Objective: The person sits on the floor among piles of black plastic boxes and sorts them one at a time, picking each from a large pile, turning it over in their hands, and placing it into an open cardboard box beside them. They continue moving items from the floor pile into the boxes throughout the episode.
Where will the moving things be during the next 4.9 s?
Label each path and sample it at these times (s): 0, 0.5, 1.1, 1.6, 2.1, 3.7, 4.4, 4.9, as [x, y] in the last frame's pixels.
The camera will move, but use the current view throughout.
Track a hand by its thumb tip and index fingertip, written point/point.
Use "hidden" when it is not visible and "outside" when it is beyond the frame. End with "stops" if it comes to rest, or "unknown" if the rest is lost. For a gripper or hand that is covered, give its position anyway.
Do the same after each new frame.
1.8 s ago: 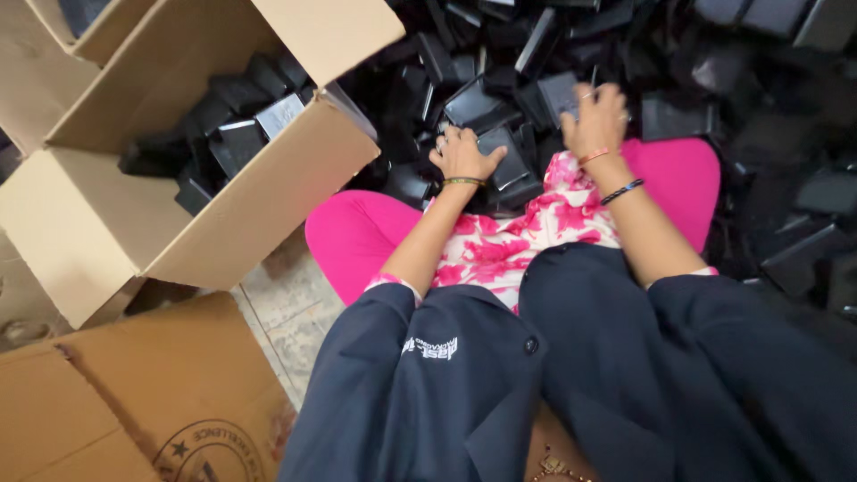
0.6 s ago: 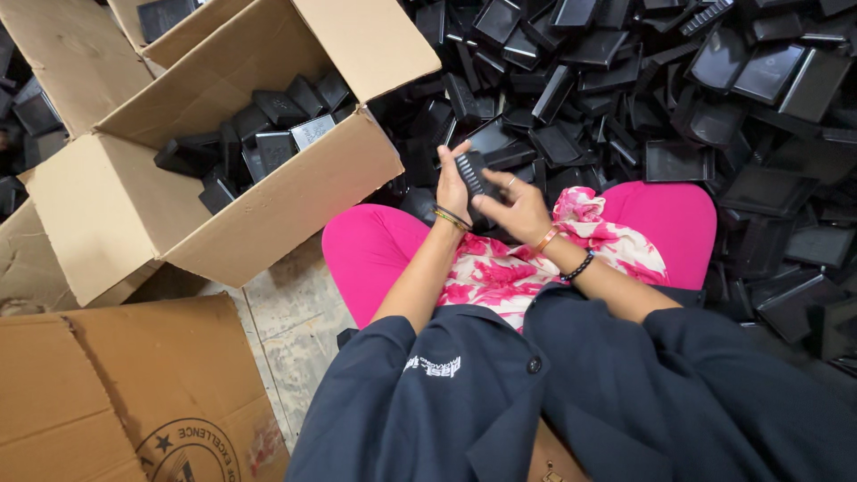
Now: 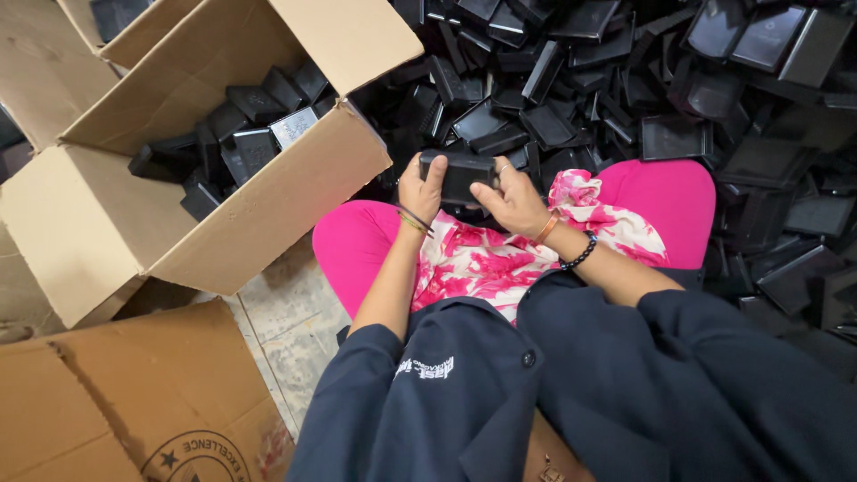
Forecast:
black plastic box lid: [459, 178] [178, 67] [258, 94] stops
black plastic box tray: [457, 185] [179, 63] hidden hidden hidden hidden hidden hidden
black plastic box lid: [544, 71] [547, 64] [549, 82] [488, 127] [484, 134] [225, 171] stops
black plastic box tray: hidden hidden hidden [446, 147] [471, 143] hidden hidden hidden
black plastic box tray: hidden hidden hidden hidden hidden hidden [525, 110] [478, 170]
left hand: [443, 158]/[440, 160] [293, 106]/[267, 90] [469, 75]/[428, 42] [406, 110]/[432, 95] [464, 126]/[465, 106] [481, 169]/[479, 158] [455, 142]/[451, 136] [463, 134]/[476, 126]
right hand: [474, 189]/[477, 173] [526, 55]/[561, 46] [532, 102]/[560, 76] [488, 158]/[496, 121] [481, 189]/[489, 145] outside [530, 74]/[522, 57] [486, 132]/[486, 123]

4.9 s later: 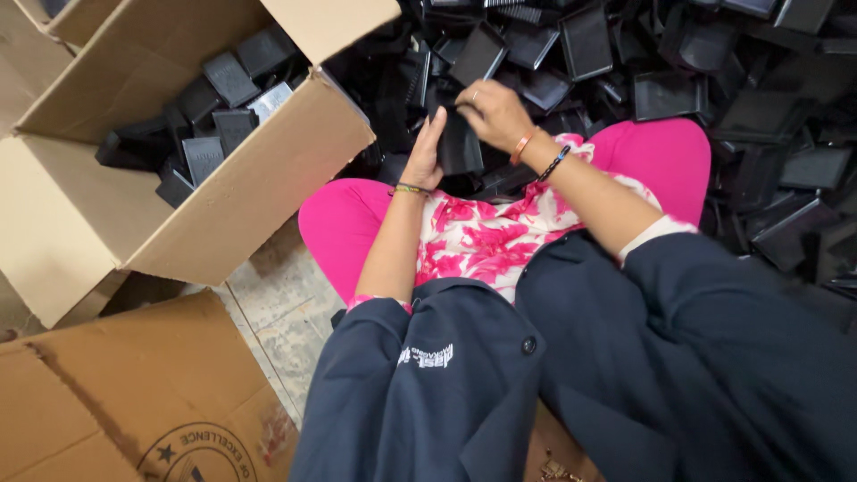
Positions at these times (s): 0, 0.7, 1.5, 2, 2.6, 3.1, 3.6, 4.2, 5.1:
black plastic box tray: [458, 141] [450, 124] [447, 142] [452, 148] [414, 128] [428, 126] [424, 119] [429, 122] [443, 118]
black embossed plastic lid: hidden [485, 109] [482, 152] [480, 157] [496, 121] [476, 35] hidden hidden hidden
left hand: [440, 106]/[452, 97] [424, 99]/[428, 88] [433, 113]/[442, 89] [439, 127]/[434, 100] [397, 100]/[396, 86] [406, 96]/[418, 92] [390, 93]/[409, 80] [398, 91]/[412, 85] [416, 99]/[441, 83]
right hand: [463, 101]/[462, 92] [479, 124]/[491, 106] [478, 158]/[486, 121] [475, 168]/[474, 135] [507, 110]/[491, 105] [491, 4]/[509, 30] [457, 74]/[462, 70] [478, 142]/[476, 128] [449, 132]/[459, 100]

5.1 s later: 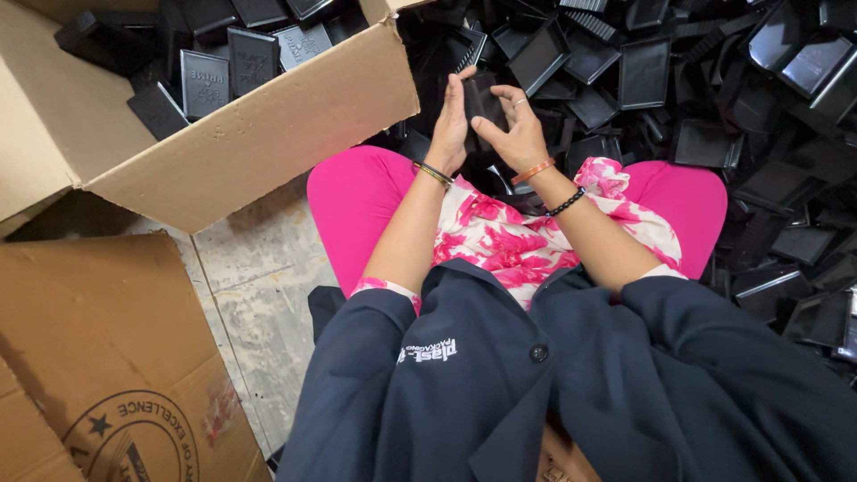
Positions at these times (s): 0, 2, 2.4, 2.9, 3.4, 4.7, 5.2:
black plastic box lid: [485, 102] [263, 13] [263, 13] [263, 13] [263, 13] hidden hidden
black plastic box tray: hidden hidden [477, 117] [453, 135] [468, 121] hidden hidden
black plastic box lid: hidden hidden hidden [487, 127] [496, 109] outside outside
left hand: [449, 76]/[474, 67] [472, 84]/[465, 75] [454, 71]/[491, 94] [449, 77]/[440, 80] [481, 95]/[482, 101] [434, 76]/[461, 71] [443, 77]/[468, 88]
right hand: [475, 121]/[492, 89] [500, 71]/[526, 9] [490, 120]/[480, 104] [487, 150]/[491, 133] [481, 128]/[513, 89] unknown

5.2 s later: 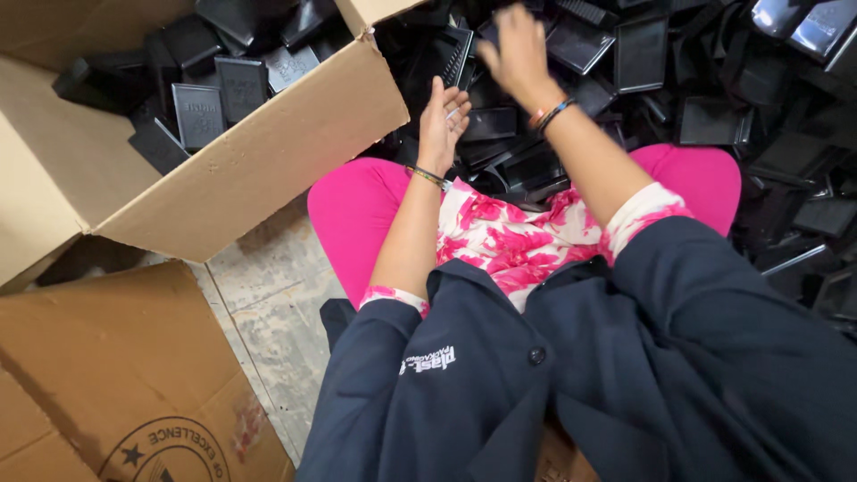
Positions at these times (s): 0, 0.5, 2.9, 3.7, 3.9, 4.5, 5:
black plastic box: [493, 29] [463, 115] hidden hidden hidden hidden hidden
black plastic box lid: hidden hidden hidden hidden [527, 65] [489, 87] [505, 67]
left hand: [433, 76]/[460, 83] [436, 81]/[476, 98] [424, 76]/[465, 78] [446, 84]/[449, 74] [465, 90]/[471, 96] [430, 81]/[468, 74] [492, 99]/[464, 70]
right hand: [477, 47]/[489, 11] [471, 133]/[472, 105] [518, 41]/[504, 7] [516, 91]/[520, 64] [530, 67]/[534, 57] [489, 122]/[506, 86] [502, 112]/[524, 79]

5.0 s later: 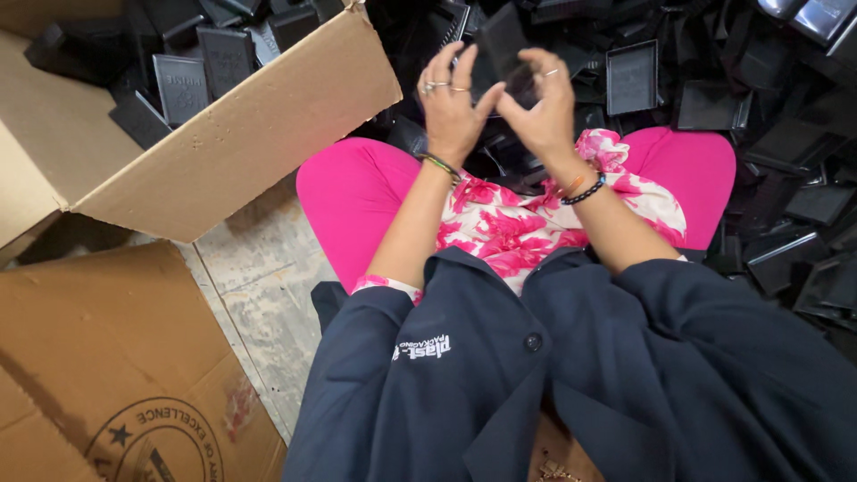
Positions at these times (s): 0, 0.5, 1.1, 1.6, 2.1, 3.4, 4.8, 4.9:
black plastic box tray: [453, 101] [442, 90] [435, 22] [419, 18] hidden hidden hidden hidden
black plastic box lid: [503, 47] [527, 50] [568, 33] [528, 27] [523, 40] [440, 101] outside outside
black plastic box lid: hidden hidden hidden hidden hidden hidden [557, 56] [580, 49]
left hand: [490, 81]/[461, 49] [375, 45]/[441, 27] outside outside [117, 7]/[69, 6] [418, 79]/[421, 54] [490, 98]/[483, 67] [487, 72]/[478, 46]
right hand: [500, 94]/[523, 60] [525, 119]/[567, 68] [571, 92]/[632, 38] [526, 115]/[565, 66] [527, 92]/[551, 49] [452, 159]/[462, 117] [548, 61]/[560, 47] [573, 69]/[586, 53]

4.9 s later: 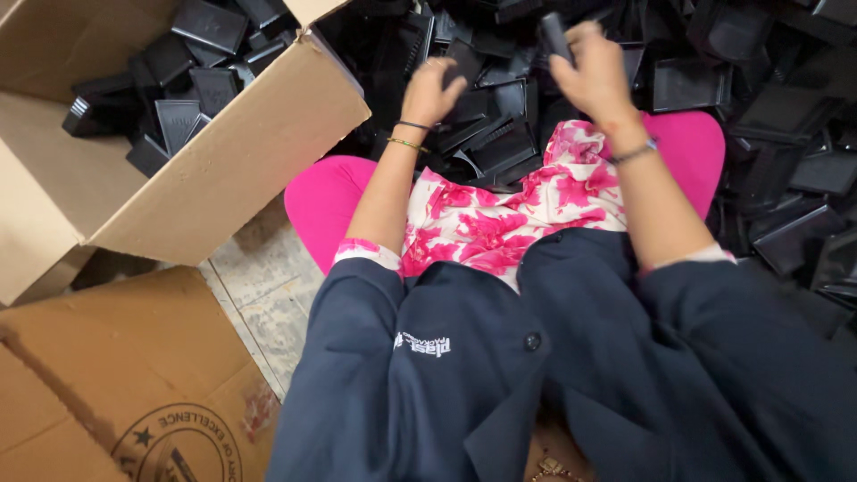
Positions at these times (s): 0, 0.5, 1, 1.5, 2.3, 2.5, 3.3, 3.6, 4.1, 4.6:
black plastic box lid: [556, 40] [567, 96] [514, 95] [491, 124] [463, 134] [437, 116] hidden hidden hidden hidden
black plastic box tray: hidden [408, 38] [473, 101] [448, 118] [458, 141] [434, 123] hidden hidden hidden hidden
black plastic box lid: hidden hidden hidden hidden hidden hidden [601, 62] [594, 95] [572, 83] [499, 134]
black plastic box tray: hidden hidden hidden hidden hidden hidden [504, 96] [520, 78] [433, 135] [471, 155]
left hand: [467, 75]/[455, 50] [428, 38]/[393, 17] [450, 88]/[461, 63] [403, 87]/[446, 73] [458, 129]/[448, 116] [427, 109]/[406, 91] [519, 97]/[502, 81] [540, 80]/[520, 70] [395, 72]/[439, 67] [432, 95]/[461, 94]
right hand: [551, 61]/[563, 43] [541, 127]/[580, 86] [511, 114]/[514, 87] [469, 143]/[478, 100] [469, 153]/[467, 133] [471, 146]/[471, 125] [592, 59]/[605, 50] [619, 72]/[627, 59] [561, 101]/[582, 71] [484, 156]/[509, 143]

